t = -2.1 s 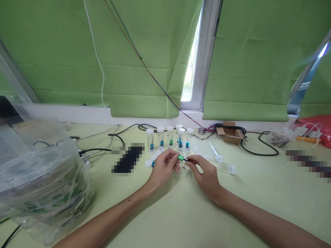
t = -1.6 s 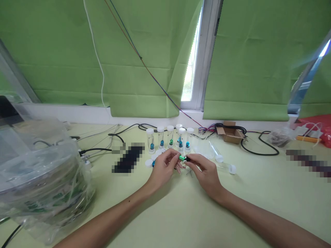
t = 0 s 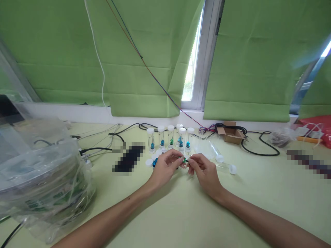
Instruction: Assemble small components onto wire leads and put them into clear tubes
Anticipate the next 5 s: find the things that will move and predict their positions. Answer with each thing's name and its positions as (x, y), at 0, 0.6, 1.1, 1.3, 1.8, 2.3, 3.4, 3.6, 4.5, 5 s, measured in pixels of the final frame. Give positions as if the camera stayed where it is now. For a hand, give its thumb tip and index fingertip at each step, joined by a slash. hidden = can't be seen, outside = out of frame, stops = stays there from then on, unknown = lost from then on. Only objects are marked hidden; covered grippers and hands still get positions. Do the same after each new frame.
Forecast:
left hand: (185, 158)/(184, 158) (184, 160)/(184, 158) (184, 159)/(184, 158) (185, 160)/(185, 159) (183, 157)/(181, 156) (184, 159)/(183, 158) (180, 153)/(181, 165) (179, 152)/(182, 168) (178, 153)/(183, 168) (181, 156)/(185, 172)
right hand: (191, 160)/(190, 162) (192, 156)/(190, 162) (189, 158)/(188, 164) (190, 156)/(189, 169) (188, 159)/(188, 159) (188, 158)/(188, 167) (191, 154)/(189, 166) (190, 155)/(189, 168) (188, 159)/(188, 160) (190, 156)/(194, 172)

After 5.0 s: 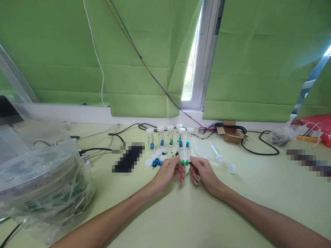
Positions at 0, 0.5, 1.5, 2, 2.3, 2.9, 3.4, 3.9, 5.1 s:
right hand: (190, 156)/(194, 172) (190, 157)/(189, 164) (191, 157)/(191, 169) (190, 158)/(190, 162) (190, 157)/(192, 166) (193, 156)/(190, 159) (192, 156)/(194, 170) (193, 155)/(195, 176) (195, 155)/(192, 160)

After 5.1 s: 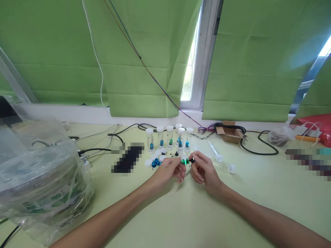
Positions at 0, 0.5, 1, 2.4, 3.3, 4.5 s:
left hand: (182, 157)/(184, 172) (181, 154)/(184, 168) (183, 157)/(186, 173) (182, 157)/(184, 169) (185, 161)/(185, 173) (176, 151)/(179, 157)
right hand: (195, 155)/(191, 160) (190, 159)/(186, 154) (192, 156)/(193, 167) (191, 160)/(188, 158) (192, 159)/(190, 164) (196, 153)/(194, 158)

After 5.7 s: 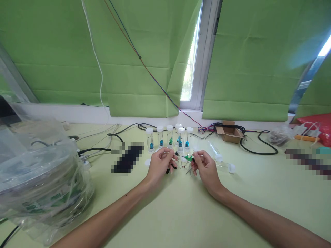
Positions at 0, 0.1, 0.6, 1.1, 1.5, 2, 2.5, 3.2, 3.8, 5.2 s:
left hand: (177, 150)/(175, 155) (178, 150)/(174, 153) (178, 152)/(178, 151) (178, 153)/(180, 154) (180, 153)/(179, 151) (180, 154)/(176, 158) (178, 154)/(177, 156) (178, 152)/(177, 149) (179, 154)/(181, 150) (179, 153)/(179, 156)

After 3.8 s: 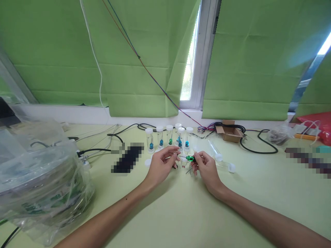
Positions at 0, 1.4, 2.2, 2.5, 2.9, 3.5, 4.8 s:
left hand: (179, 154)/(181, 150) (179, 153)/(179, 156) (180, 152)/(178, 153) (181, 152)/(179, 157) (176, 149)/(174, 154) (174, 146)/(176, 152) (182, 157)/(184, 164)
right hand: (195, 152)/(195, 161) (196, 151)/(195, 160) (194, 152)/(194, 161) (194, 151)/(194, 161) (191, 155)/(190, 155) (190, 155)/(191, 160) (195, 149)/(199, 165)

